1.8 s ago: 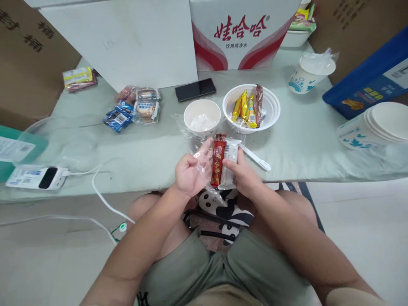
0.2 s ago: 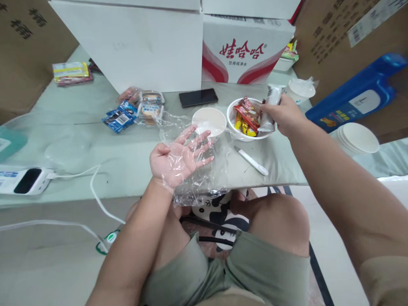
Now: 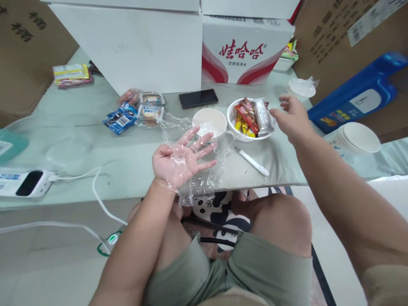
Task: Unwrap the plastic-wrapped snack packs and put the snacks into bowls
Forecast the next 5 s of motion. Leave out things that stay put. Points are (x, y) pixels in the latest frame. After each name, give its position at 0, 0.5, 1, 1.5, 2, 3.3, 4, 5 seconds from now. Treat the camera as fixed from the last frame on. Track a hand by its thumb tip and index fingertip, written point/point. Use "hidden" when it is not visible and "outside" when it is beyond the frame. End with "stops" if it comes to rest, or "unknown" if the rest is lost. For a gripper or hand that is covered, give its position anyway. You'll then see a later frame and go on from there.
clear plastic wrap: (194, 162) (197, 179) (238, 171) (224, 170) (219, 175) (224, 171) (233, 166) (220, 191)
left hand: (176, 148)/(198, 127) (189, 152)/(216, 141) (198, 144)/(214, 154) (191, 155)/(188, 142) (204, 156)/(203, 149) (191, 151)/(187, 149) (190, 143)/(194, 146) (200, 161)/(208, 141)
right hand: (267, 112)/(275, 101) (246, 156)/(252, 129) (266, 147)/(257, 154) (269, 146)/(255, 156) (249, 156)/(246, 160) (263, 151)/(261, 154) (269, 157)/(266, 158) (219, 181)/(215, 169)

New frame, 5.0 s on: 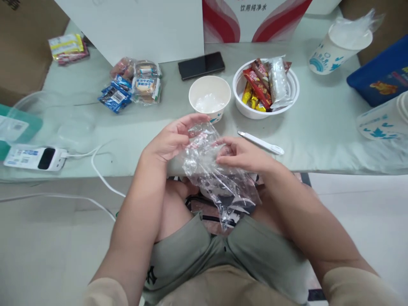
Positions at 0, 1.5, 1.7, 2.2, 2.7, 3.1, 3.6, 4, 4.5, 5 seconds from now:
clear plastic wrap: (215, 174) (227, 145) (224, 153) (219, 156) (221, 145) (226, 140) (225, 136) (225, 144) (225, 144) (232, 135)
left hand: (194, 141)/(205, 118) (217, 143)/(212, 143) (212, 145)/(213, 149) (216, 123)/(208, 140) (216, 137)/(206, 114) (222, 145)/(218, 136) (226, 152)/(219, 125) (221, 142)/(216, 133) (209, 144)/(212, 135) (208, 132)/(203, 132)
right hand: (214, 163)/(212, 151) (243, 145)/(240, 155) (248, 150)/(239, 159) (230, 156)/(230, 148) (238, 142)/(243, 130) (239, 135)/(246, 138) (230, 147)/(232, 140) (236, 143)/(238, 143) (237, 144)/(236, 141) (244, 137)/(246, 137)

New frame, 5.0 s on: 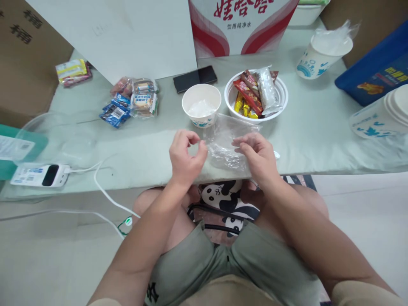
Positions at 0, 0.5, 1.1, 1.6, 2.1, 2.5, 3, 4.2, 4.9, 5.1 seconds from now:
clear plastic wrap: (226, 143) (229, 139) (229, 160) (223, 155) (209, 117) (200, 127) hidden hidden (202, 109) (202, 109)
small biscuit packets: (144, 103) (144, 103) (144, 103) (144, 103) (144, 103) (144, 103) (144, 103) (180, 125) (223, 139) (227, 141)
clear plastic wrap: (144, 103) (144, 103) (144, 103) (144, 103) (144, 103) (144, 103) (144, 103) (180, 125) (223, 139) (227, 141)
white utility knife: (276, 155) (276, 155) (276, 155) (276, 155) (276, 155) (276, 155) (276, 155) (276, 155) (257, 145) (277, 138)
left hand: (203, 141)/(198, 143) (229, 163)/(222, 132) (226, 163)/(228, 162) (206, 159)/(209, 152) (198, 127)/(200, 137) (177, 116)/(186, 131) (138, 121)/(138, 128) (149, 124)/(156, 100) (225, 138)/(231, 140) (226, 149)/(233, 126)
right hand: (238, 144)/(240, 144) (230, 156)/(227, 154) (230, 151)/(240, 128) (220, 156)/(228, 154) (202, 118)/(202, 108) (198, 131)/(191, 121) unknown

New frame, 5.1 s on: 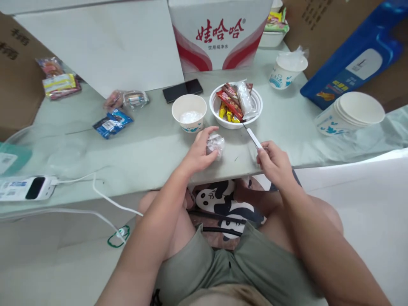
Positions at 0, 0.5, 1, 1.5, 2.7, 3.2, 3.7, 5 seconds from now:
small biscuit packets: (215, 144) (215, 147) (209, 140) (212, 139) (218, 146) (220, 145) (226, 151) (208, 152)
clear plastic wrap: (215, 144) (215, 147) (209, 140) (212, 139) (217, 145) (217, 145) (226, 152) (206, 156)
white utility knife: (254, 139) (227, 150) (235, 162) (255, 140) (263, 141) stops
left hand: (214, 151)/(218, 130) (218, 156)/(217, 136) (215, 143)/(205, 128) (209, 145)/(201, 137) (180, 139)/(180, 141) (197, 136)/(199, 137) (213, 152)/(213, 151) (179, 157)/(176, 159)
right hand: (256, 148)/(255, 153) (234, 162)/(227, 151) (239, 168)/(232, 158) (257, 144)/(255, 140) (258, 150)/(256, 144) (237, 141)/(233, 143) (233, 170)/(232, 169) (231, 150)/(227, 148)

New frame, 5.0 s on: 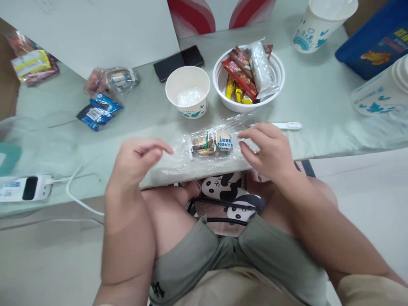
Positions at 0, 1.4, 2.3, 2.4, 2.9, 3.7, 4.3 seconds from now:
small biscuit packets: (212, 143) (205, 146) (205, 146) (206, 147) (204, 148) (219, 140) (227, 137)
clear plastic wrap: (210, 149) (191, 156) (190, 151) (189, 151) (189, 154) (190, 150) (186, 136)
left hand: (177, 152)/(174, 154) (172, 135)/(166, 124) (168, 121)/(172, 120) (169, 119)/(170, 118) (166, 128)/(165, 138) (165, 136)/(165, 138) (167, 115)/(173, 115)
right hand: (242, 140)/(237, 138) (213, 158)/(202, 145) (215, 160)/(203, 146) (215, 160)/(202, 146) (216, 161)/(201, 148) (207, 157)/(214, 120) (230, 131)/(215, 125)

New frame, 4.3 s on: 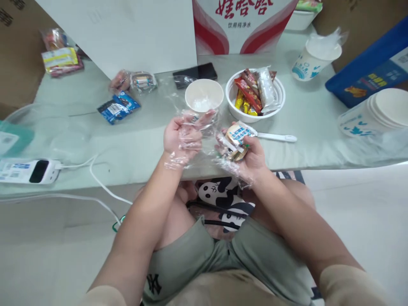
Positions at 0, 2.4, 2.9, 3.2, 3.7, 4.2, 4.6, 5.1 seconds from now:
small biscuit packets: (236, 140) hidden (249, 93) (247, 93) (250, 88) (254, 92) stops
clear plastic wrap: (201, 136) (201, 148) (202, 146) (196, 146) (198, 148) (198, 149) (191, 157) (200, 172)
left hand: (185, 117)/(192, 117) (183, 119)/(179, 123) (183, 117)/(179, 124) (178, 119)/(173, 123) (178, 118)/(174, 124) (177, 120)/(172, 124) (173, 116)/(170, 131) (167, 109)/(167, 126)

